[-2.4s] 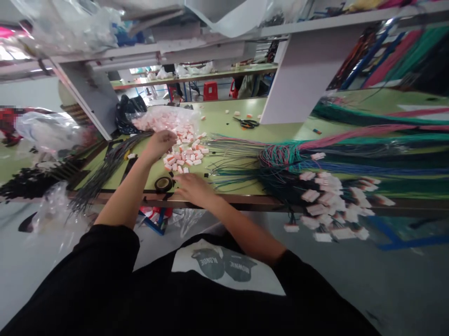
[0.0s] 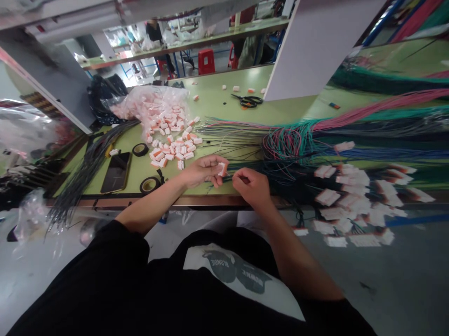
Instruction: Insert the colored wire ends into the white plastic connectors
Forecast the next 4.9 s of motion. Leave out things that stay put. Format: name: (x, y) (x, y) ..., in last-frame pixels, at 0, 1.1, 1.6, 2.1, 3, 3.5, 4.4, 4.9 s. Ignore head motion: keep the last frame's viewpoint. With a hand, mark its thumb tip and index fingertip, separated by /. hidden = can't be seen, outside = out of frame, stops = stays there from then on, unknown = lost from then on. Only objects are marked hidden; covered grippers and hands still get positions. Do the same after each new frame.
white and orange plastic connector: (222, 169) (223, 169) (225, 171) (213, 189) (215, 170) (217, 171) (220, 171) (218, 184)
left hand: (228, 168)/(227, 164) (230, 171)/(227, 166) (233, 172)/(228, 167) (221, 193)/(219, 190) (219, 171)/(220, 165) (221, 171)/(221, 166) (229, 172)/(223, 169) (225, 188)/(223, 184)
right hand: (235, 178)/(232, 182) (234, 178)/(233, 182) (231, 177)/(229, 181) (238, 169)/(236, 173) (229, 170)/(225, 172) (231, 172)/(228, 173) (227, 175)/(224, 179) (255, 163)/(253, 166)

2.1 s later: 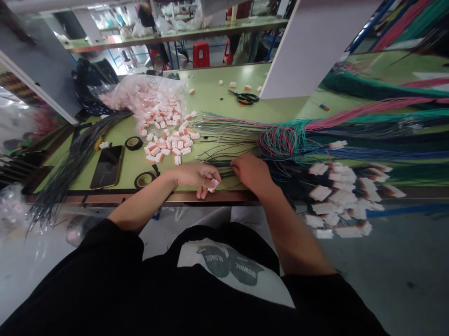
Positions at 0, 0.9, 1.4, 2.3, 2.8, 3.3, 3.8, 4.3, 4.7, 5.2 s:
white and orange plastic connector: (213, 185) (214, 166) (216, 167) (220, 166) (217, 180) (217, 175) stops
left hand: (221, 189)/(218, 185) (218, 166)/(219, 161) (220, 166)/(220, 162) (229, 168)/(222, 165) (225, 184)/(221, 180) (223, 178)/(224, 171) (222, 175)/(228, 159) (221, 172)/(228, 162) (224, 165)/(226, 168) (223, 159)/(224, 170)
right hand: (235, 166)/(233, 169) (228, 166)/(224, 168) (229, 168)/(226, 169) (226, 171)/(223, 175) (253, 159)/(250, 162) (239, 159)/(236, 161) (231, 161)/(227, 162) (235, 162)/(234, 163) (237, 165)/(235, 168) (241, 166)/(237, 169)

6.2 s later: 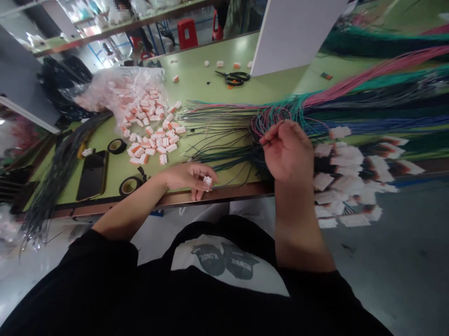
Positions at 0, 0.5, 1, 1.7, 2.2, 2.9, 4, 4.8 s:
white and orange plastic connector: (208, 181) (215, 191) (218, 194) (219, 187) (219, 184) (216, 177) (213, 169) (214, 170)
bunch of dark green wires: (226, 162) (226, 162) (226, 162) (231, 167) (230, 172) (229, 170) hidden hidden
thin black wire: hidden hidden hidden hidden hidden (219, 151) (223, 171) (221, 172)
left hand: (212, 190)/(218, 184) (219, 199)/(227, 195) (219, 200)/(229, 196) (222, 196)/(233, 172) (223, 190)/(227, 172) (220, 182)/(226, 173) (216, 175)/(217, 166) (219, 175)/(218, 168)
right hand: (278, 120)/(273, 130) (233, 154)/(225, 153) (252, 156)/(250, 159) (247, 165)/(236, 171) (238, 150)/(236, 155) (222, 150)/(219, 149) (230, 172)/(230, 177) (225, 173)/(224, 178)

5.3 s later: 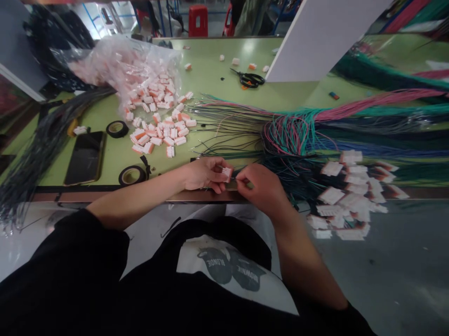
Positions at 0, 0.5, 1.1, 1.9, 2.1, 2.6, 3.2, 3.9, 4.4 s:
thin blue wire: hidden hidden (242, 153) (230, 163) (234, 164) (236, 172) (234, 171) hidden hidden
right hand: (241, 180)/(240, 186) (233, 178)/(231, 185) (248, 155)/(238, 158) (228, 163)/(221, 163) (241, 163)/(229, 159) (244, 171)/(240, 175) (241, 171)/(239, 175) (238, 164)/(234, 172) (240, 119)/(240, 119)

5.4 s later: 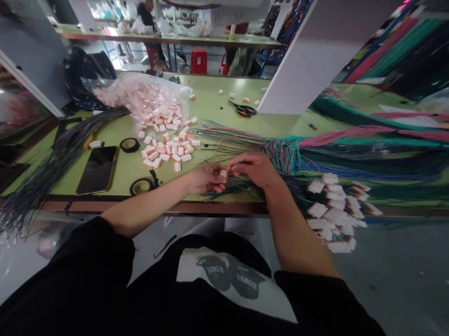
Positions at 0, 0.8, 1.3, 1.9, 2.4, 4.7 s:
right hand: (230, 166)/(227, 165) (239, 178)/(237, 183) (233, 176)/(233, 182) (226, 172)/(232, 182) (248, 133)/(248, 130) unknown

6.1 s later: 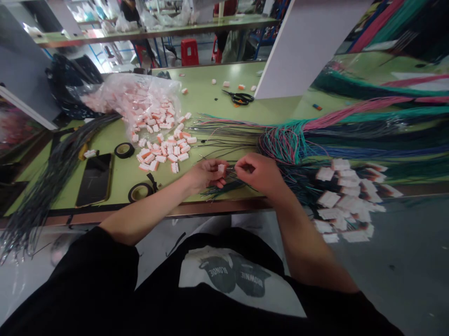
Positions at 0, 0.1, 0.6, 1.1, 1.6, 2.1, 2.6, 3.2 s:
left hand: (230, 171)/(227, 165) (229, 171)/(227, 165) (227, 173)/(228, 167) (230, 177)/(230, 169) stops
right hand: (237, 166)/(236, 170) (237, 166)/(236, 170) (232, 168)/(231, 172) (231, 171)/(230, 175) stops

